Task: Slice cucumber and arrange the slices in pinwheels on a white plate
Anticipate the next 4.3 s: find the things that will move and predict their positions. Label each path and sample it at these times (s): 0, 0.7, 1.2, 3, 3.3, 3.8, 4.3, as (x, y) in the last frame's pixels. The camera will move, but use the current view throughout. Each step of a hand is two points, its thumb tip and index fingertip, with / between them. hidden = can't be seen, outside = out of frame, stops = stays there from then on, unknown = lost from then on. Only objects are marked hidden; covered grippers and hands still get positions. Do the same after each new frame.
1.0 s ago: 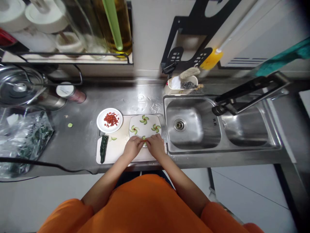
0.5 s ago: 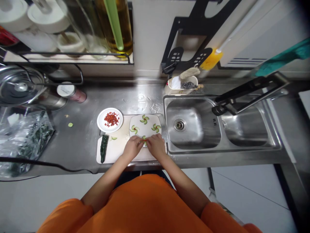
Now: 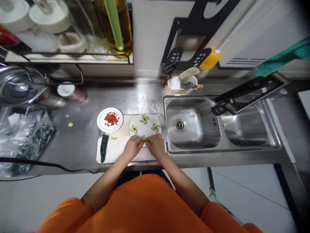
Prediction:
white square plate with cucumber pinwheels: (145, 129) (145, 129) (145, 129) (144, 129) (140, 131) (137, 133) (139, 135)
right hand: (147, 140)/(147, 141) (147, 141)/(147, 141) (148, 141)/(148, 141) (161, 140)/(158, 137) (158, 140)/(156, 138) (151, 140)/(152, 135) (150, 143)/(151, 135)

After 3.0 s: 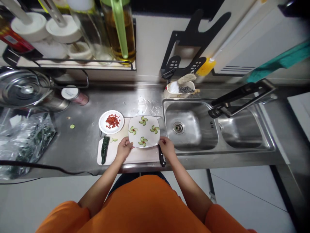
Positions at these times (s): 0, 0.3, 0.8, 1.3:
white square plate with cucumber pinwheels: (144, 131) (141, 133) (138, 134) (139, 137)
right hand: (161, 141)/(158, 139) (158, 142)/(156, 139) (151, 141)/(152, 137) (150, 145)/(151, 137)

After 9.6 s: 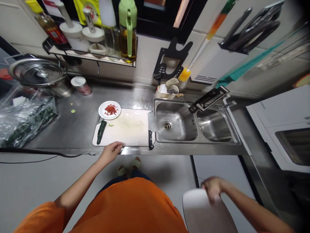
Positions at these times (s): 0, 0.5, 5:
empty white square plate: hidden (154, 125) (136, 100)
left hand: (122, 146)/(124, 145) (142, 131)/(142, 131) (128, 130)/(128, 128)

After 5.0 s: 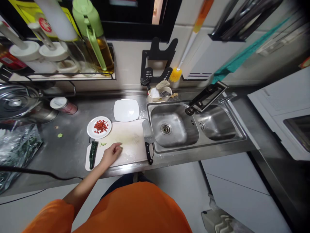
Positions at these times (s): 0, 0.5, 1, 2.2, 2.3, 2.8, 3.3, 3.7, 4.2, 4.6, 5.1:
dark green cucumber: (93, 154) (93, 154) hidden (125, 143) (125, 142) stops
black-handled kitchen knife: (147, 141) (147, 141) (147, 141) (138, 138) (136, 139) (134, 138) (133, 138) (134, 144) stops
left hand: (121, 149)/(121, 144) (119, 148)/(119, 143) (101, 136)/(98, 131) (127, 145)/(129, 140) (126, 145)/(129, 138) (128, 144)/(129, 138) (128, 144)/(130, 139) stops

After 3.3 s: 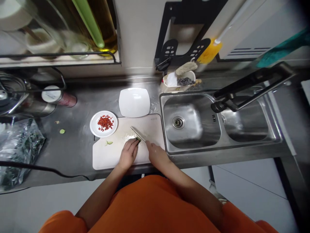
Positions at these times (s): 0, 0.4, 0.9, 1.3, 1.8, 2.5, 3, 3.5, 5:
black-handled kitchen knife: (142, 138) (144, 146) (145, 147) (145, 146) (144, 145) (143, 143) (140, 141) (144, 141) (144, 145)
right hand: (152, 149)/(147, 142) (156, 158)/(150, 153) (157, 157)/(152, 154) (157, 157)/(152, 154) (156, 155)/(152, 153) (153, 152)/(150, 151) (150, 148)/(147, 146) (155, 152)/(150, 148) (156, 154)/(151, 153)

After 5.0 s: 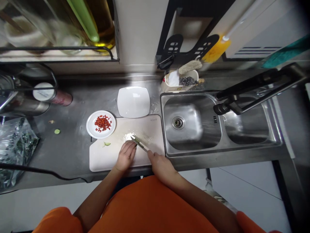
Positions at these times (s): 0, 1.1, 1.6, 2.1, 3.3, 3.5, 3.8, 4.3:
black-handled kitchen knife: (143, 147) (144, 139) (145, 150) (145, 150) (145, 150) stops
right hand: (155, 158)/(151, 155) (154, 152)/(149, 147) (158, 161)/(153, 159) stops

